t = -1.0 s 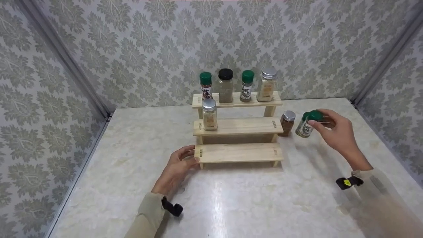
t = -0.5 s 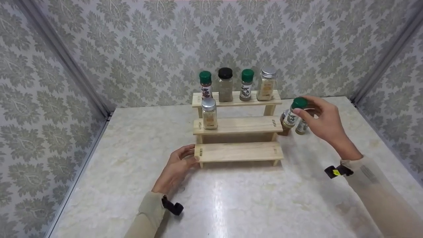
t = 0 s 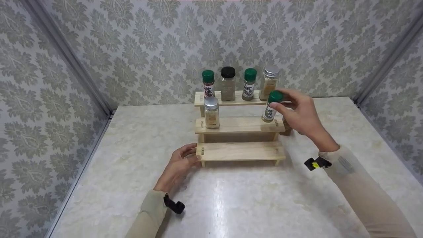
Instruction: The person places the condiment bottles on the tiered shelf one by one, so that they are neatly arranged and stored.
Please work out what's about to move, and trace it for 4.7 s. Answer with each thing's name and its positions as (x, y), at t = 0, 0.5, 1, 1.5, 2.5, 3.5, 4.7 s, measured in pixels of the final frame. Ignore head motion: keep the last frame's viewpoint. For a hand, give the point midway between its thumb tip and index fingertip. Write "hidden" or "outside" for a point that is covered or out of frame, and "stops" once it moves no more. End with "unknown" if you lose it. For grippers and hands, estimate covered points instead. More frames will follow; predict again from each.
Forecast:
green-capped spice bottle: (272, 107) (249, 108) (232, 113) stops
green-capped spice bottle: (307, 123) (307, 123) (307, 123) (307, 123) (307, 123) (307, 122) (314, 112)
right hand: (269, 97) (245, 98) (227, 103) (224, 104) (285, 94) (303, 113) (313, 102)

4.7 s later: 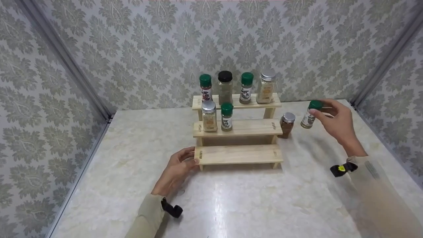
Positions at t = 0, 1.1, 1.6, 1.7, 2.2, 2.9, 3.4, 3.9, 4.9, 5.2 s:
green-capped spice bottle: (311, 114) (260, 113) (247, 116) stops
silver-capped jar of brown spice: (286, 126) (286, 126) (286, 126) (286, 126) (286, 126) (286, 126) (286, 126) (287, 125) (295, 115) (297, 110)
right hand: (310, 105) (256, 104) (243, 107) (243, 108) (243, 107) (258, 103) (276, 103) (282, 114) (291, 105) (292, 99)

